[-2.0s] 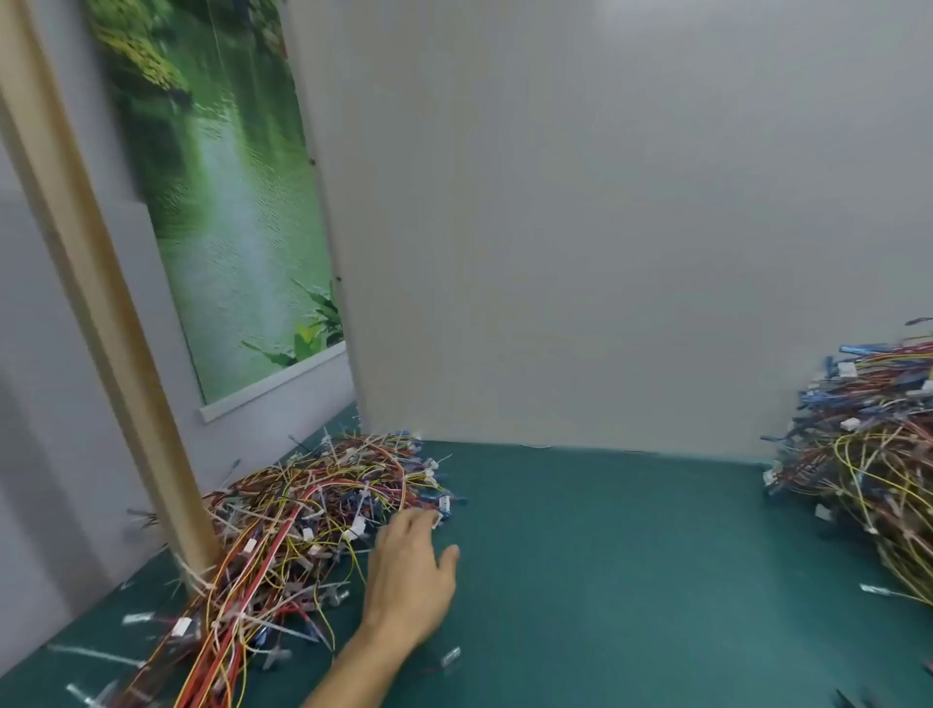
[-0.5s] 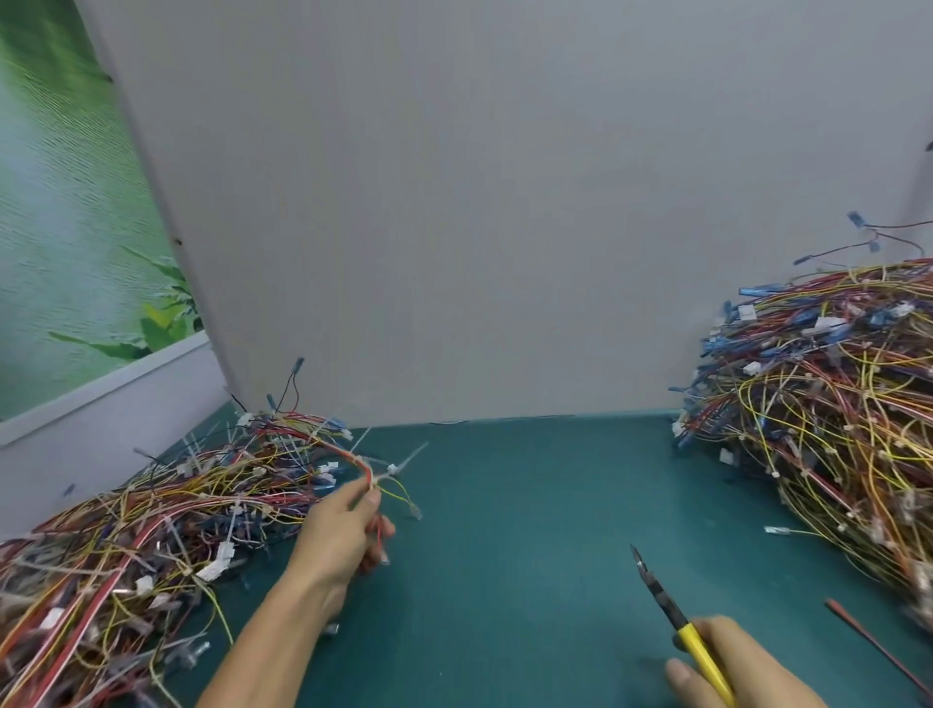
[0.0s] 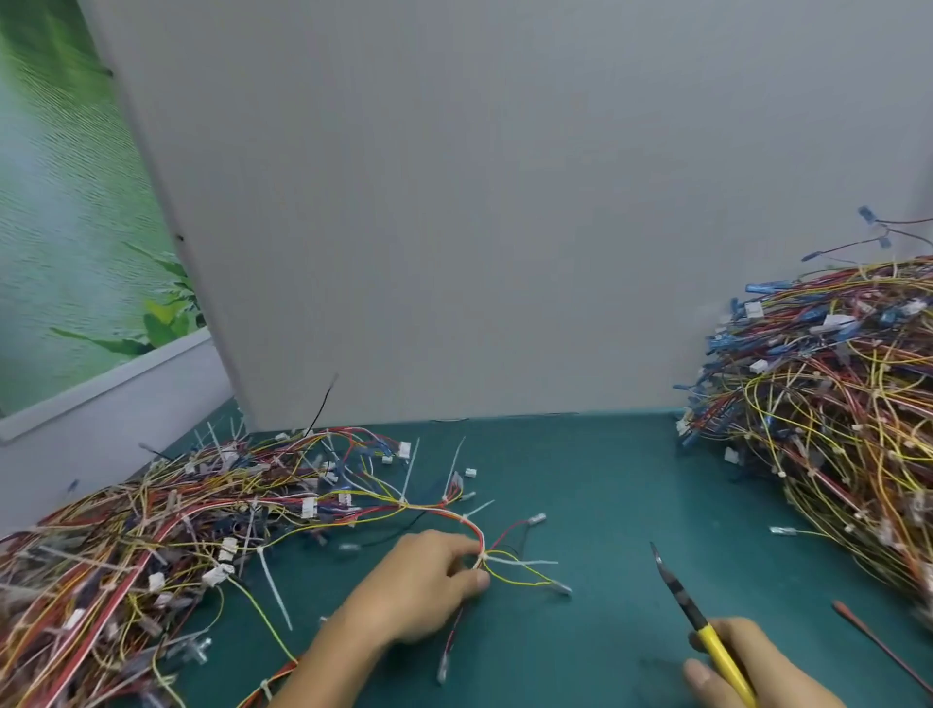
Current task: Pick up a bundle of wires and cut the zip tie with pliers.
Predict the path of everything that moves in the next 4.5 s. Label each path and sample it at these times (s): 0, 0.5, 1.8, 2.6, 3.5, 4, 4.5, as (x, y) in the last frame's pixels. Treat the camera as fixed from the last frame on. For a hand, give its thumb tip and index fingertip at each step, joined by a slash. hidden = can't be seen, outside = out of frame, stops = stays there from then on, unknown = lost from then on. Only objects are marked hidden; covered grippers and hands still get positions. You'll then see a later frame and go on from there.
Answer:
multicolored wire bundle with zip ties: hidden (466, 543) (446, 485) (502, 542) (499, 557) (496, 571) (508, 578)
yellow-handled cutting pliers: hidden (574, 568) (457, 386) (508, 447) (509, 458) (506, 469) (502, 470)

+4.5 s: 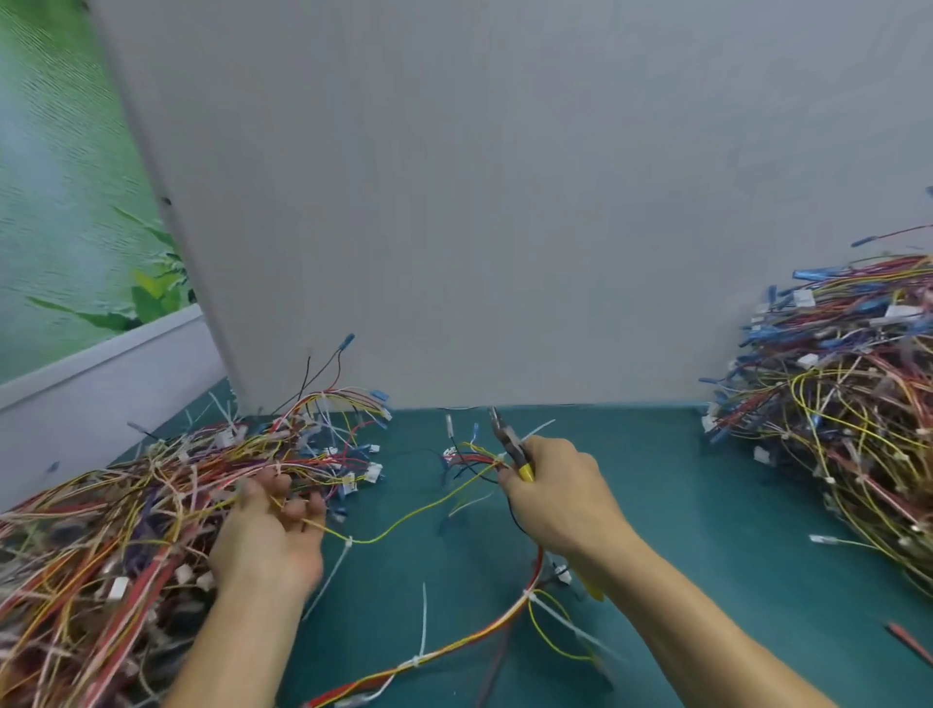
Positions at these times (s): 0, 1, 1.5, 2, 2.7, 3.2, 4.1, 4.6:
multicolored wire bundle with zip ties: (529, 588) (534, 575) (535, 575) (536, 573) (535, 578) (533, 576) (532, 580) (567, 622)
yellow-handled cutting pliers: (523, 469) (364, 520) (378, 505) (385, 508) (381, 533) (381, 540) (546, 455) (612, 423)
left hand: (242, 463)/(273, 447) (272, 481)/(276, 456) (263, 522)/(233, 503) (250, 539)/(251, 534) (248, 514)/(247, 517) (236, 521)/(257, 496) (390, 510)/(368, 483) (517, 671)/(535, 644)
right hand: (502, 461)/(520, 483) (344, 518)/(354, 522) (359, 501)/(369, 502) (368, 503)/(378, 507) (369, 531)/(376, 530) (375, 543)/(370, 529) (513, 457)/(532, 452) (597, 430)/(603, 425)

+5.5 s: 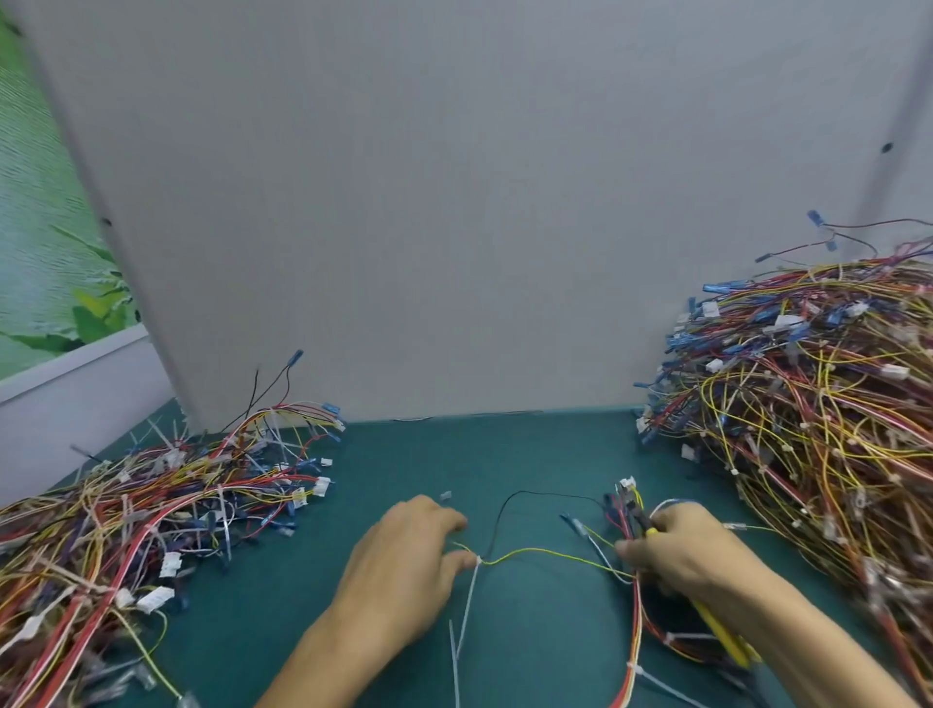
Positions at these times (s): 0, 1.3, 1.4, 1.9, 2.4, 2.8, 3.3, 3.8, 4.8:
multicolored wire bundle with zip ties: (636, 642) (603, 662) (601, 665) (530, 660) outside outside outside outside outside
yellow-handled cutting pliers: (675, 572) (631, 537) (619, 553) (626, 560) (654, 615) (670, 635) (706, 659) (726, 608) (724, 669)
left hand: (479, 542)/(470, 516) outside unknown
right hand: (615, 546)/(645, 562) (598, 512)/(623, 522) (591, 530)/(612, 535) (612, 550)/(621, 546) (641, 616)/(645, 592) (621, 620)/(658, 620) (640, 643)/(669, 652) (664, 599)/(697, 613) (648, 628)/(684, 638)

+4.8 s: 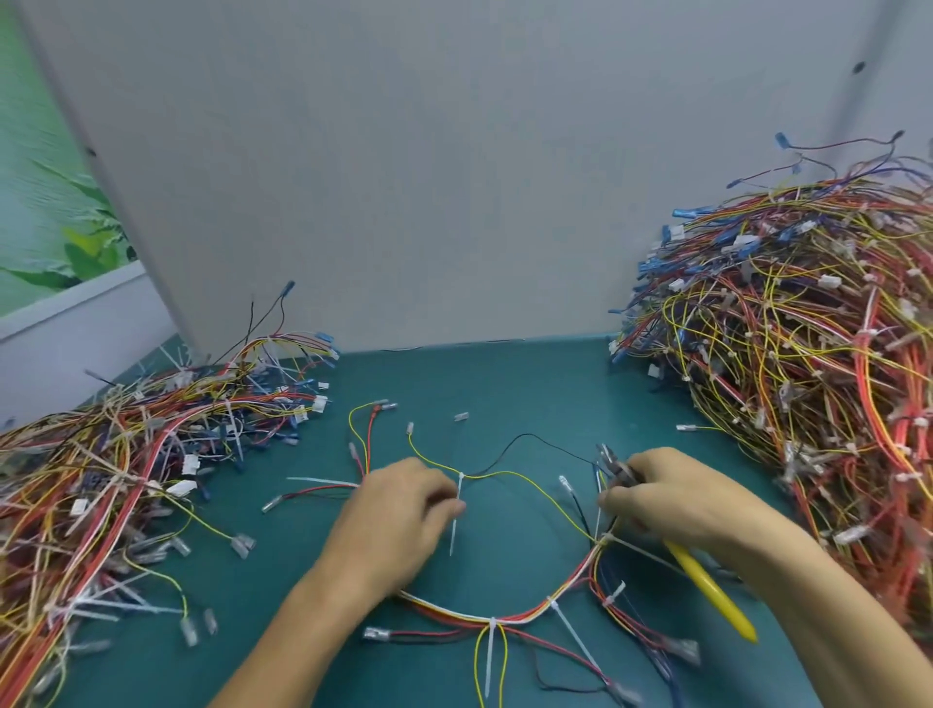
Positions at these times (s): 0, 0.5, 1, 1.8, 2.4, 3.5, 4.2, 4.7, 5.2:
multicolored wire bundle with zip ties: (496, 620) (506, 558) (479, 551) (508, 543) (517, 538) (518, 545) (521, 543) (476, 560) (490, 562)
yellow-handled cutting pliers: (656, 523) (616, 475) (627, 460) (606, 488) (623, 510) (616, 518) (615, 520) (614, 509) (624, 555)
white zip tie tail offcuts: hidden hidden hidden hidden hidden hidden hidden (484, 430) (527, 525)
left hand: (464, 491)/(460, 492) (509, 559)/(524, 540) (527, 481)/(535, 471) (549, 497)/(551, 502) (543, 490)/(547, 493) (547, 491)/(551, 495) (547, 489)/(550, 492) (485, 464)/(499, 456) (555, 541)/(557, 544)
right hand: (597, 496)/(628, 504) (600, 493)/(589, 476) (612, 512)/(593, 451) (620, 505)/(620, 492) (637, 512)/(625, 501) (642, 504)/(630, 511) (646, 518)/(660, 525) (621, 514)/(610, 499) (657, 561)/(651, 565)

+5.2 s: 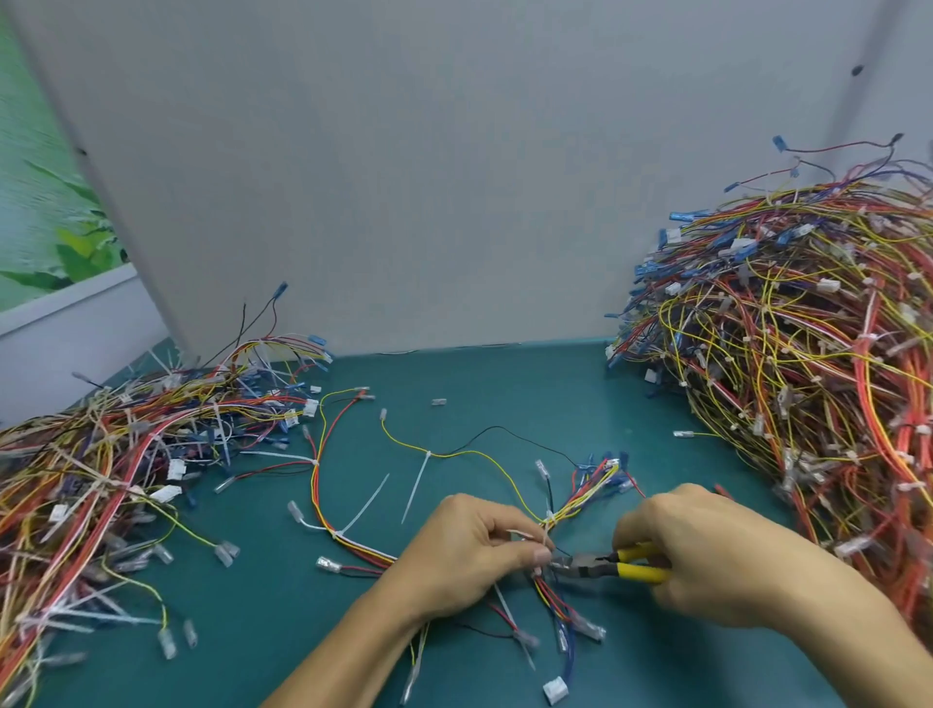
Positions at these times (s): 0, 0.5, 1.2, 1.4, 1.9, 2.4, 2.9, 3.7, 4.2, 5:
multicolored wire bundle with zip ties: (481, 572) (483, 571) (484, 570) (484, 572) (483, 571) (484, 571) (468, 571) (474, 569) (472, 569) (456, 568)
yellow-handled cutting pliers: (618, 566) (617, 554) (610, 557) (603, 559) (602, 556) (603, 559) (607, 538) (576, 554) (576, 557) (564, 548)
white zip tie tail offcuts: (519, 534) (522, 524) hidden hidden hidden hidden (489, 455) (503, 549) (506, 568) (470, 498)
left hand: (548, 551)/(550, 555) (544, 527)/(535, 537) (542, 521)/(531, 530) (543, 522)/(532, 533) (542, 521)/(526, 534) (543, 514)/(529, 533) (495, 482)/(492, 497) (485, 557)/(509, 538) (488, 544)/(507, 539) (490, 521)/(476, 536)
right hand: (652, 573)/(646, 577) (650, 559)/(647, 553) (646, 559)/(650, 555) (637, 558)/(652, 558) (627, 552)/(650, 565) (634, 551)/(648, 562) (623, 535)/(640, 537) (570, 560)/(581, 542) (576, 565)/(591, 552) (582, 549)/(580, 526)

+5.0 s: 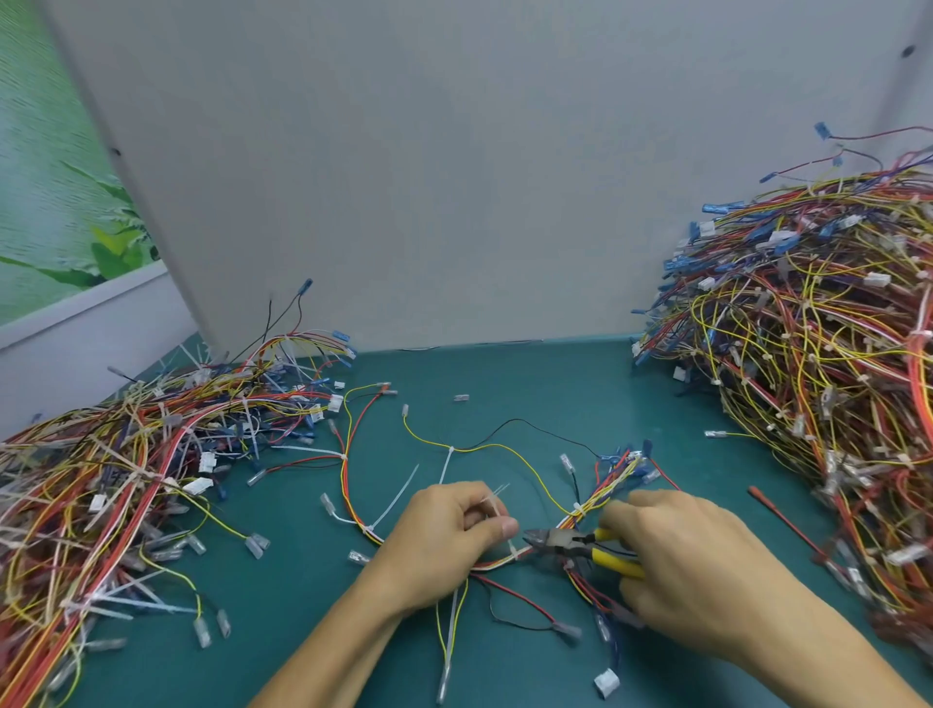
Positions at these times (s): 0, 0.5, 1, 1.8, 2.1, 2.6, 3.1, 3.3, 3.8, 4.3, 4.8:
multicolored wire bundle with zip ties: (484, 566) (481, 567) (479, 569) (479, 568) (480, 569) (477, 569) (501, 568) (500, 571) (505, 566) (494, 567) (489, 572)
yellow-handled cutting pliers: (595, 549) (586, 556) (579, 555) (578, 556) (579, 557) (590, 561) (620, 559) (618, 559) (617, 559) (579, 576) (562, 576)
white zip tie tail offcuts: (497, 496) (497, 491) (497, 489) (498, 487) (498, 488) (456, 458) (500, 534) (507, 534) (498, 536) (482, 494) (486, 498)
left hand: (518, 520)/(503, 534) (520, 524)/(512, 538) (517, 522)/(511, 536) (517, 520)/(508, 533) (520, 519)/(509, 533) (471, 468)/(475, 497) (496, 565)/(512, 548) (491, 567)/(521, 539) (502, 541)/(494, 552) (491, 520)/(484, 536) (498, 525)/(484, 545)
right hand: (614, 551)/(611, 527) (664, 631)/(643, 587) (612, 575)/(600, 554) (637, 601)/(621, 570) (603, 563)/(598, 552) (605, 559)/(601, 540) (642, 559)/(648, 547) (651, 558)/(646, 549) (636, 553)/(635, 550) (598, 567)/(585, 543) (569, 567)/(568, 547)

